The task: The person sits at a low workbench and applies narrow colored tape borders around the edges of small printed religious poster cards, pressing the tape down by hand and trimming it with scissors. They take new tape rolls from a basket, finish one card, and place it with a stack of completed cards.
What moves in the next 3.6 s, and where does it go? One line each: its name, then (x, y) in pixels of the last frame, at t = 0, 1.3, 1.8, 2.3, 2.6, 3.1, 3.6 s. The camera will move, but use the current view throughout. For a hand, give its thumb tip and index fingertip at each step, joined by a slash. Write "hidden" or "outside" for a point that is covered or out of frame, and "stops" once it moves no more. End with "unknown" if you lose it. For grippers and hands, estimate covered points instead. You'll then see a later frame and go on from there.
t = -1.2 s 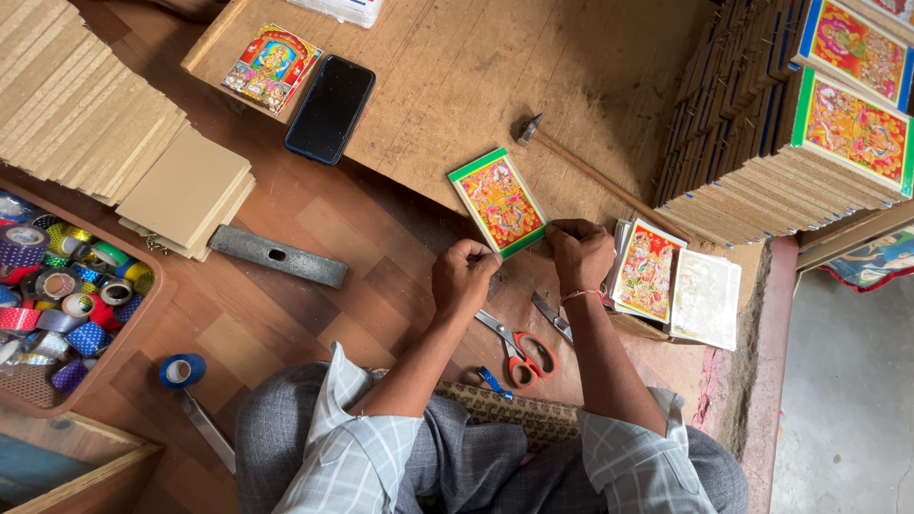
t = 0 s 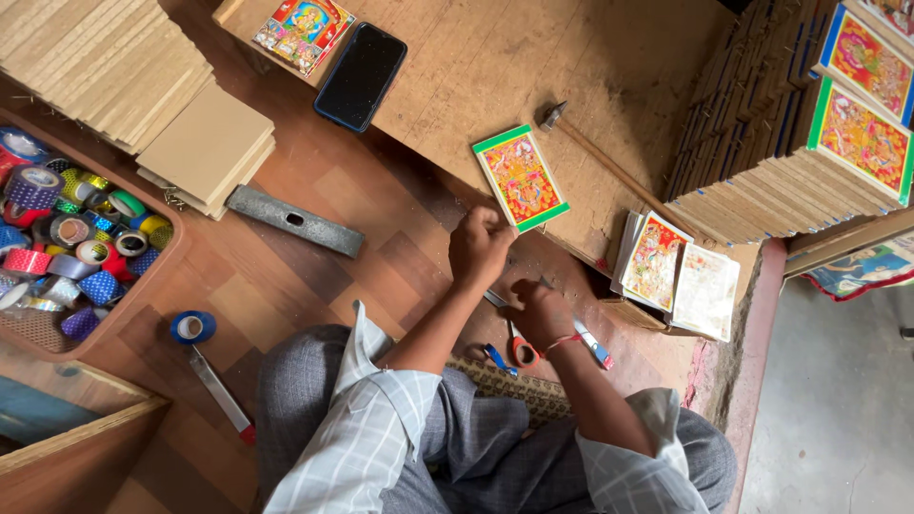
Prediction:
religious poster card with green tape border: (520, 178) (522, 177) (524, 178) (523, 179) (522, 180) (515, 176) (549, 177)
utility knife with red end: (590, 341) hidden hidden (508, 254) (524, 269) (550, 292) (575, 315)
left hand: (511, 230)/(496, 219) (507, 226)/(514, 201) (507, 227)/(513, 203) (505, 228)/(512, 201) (502, 214)/(514, 203) (501, 218)/(510, 201) (452, 182)/(457, 182)
right hand: (500, 309)/(513, 292) (529, 245)/(523, 233) (522, 248)/(517, 231) (519, 253)/(512, 236) (523, 291)/(520, 286) (510, 227)/(537, 200) (542, 236)/(573, 197)

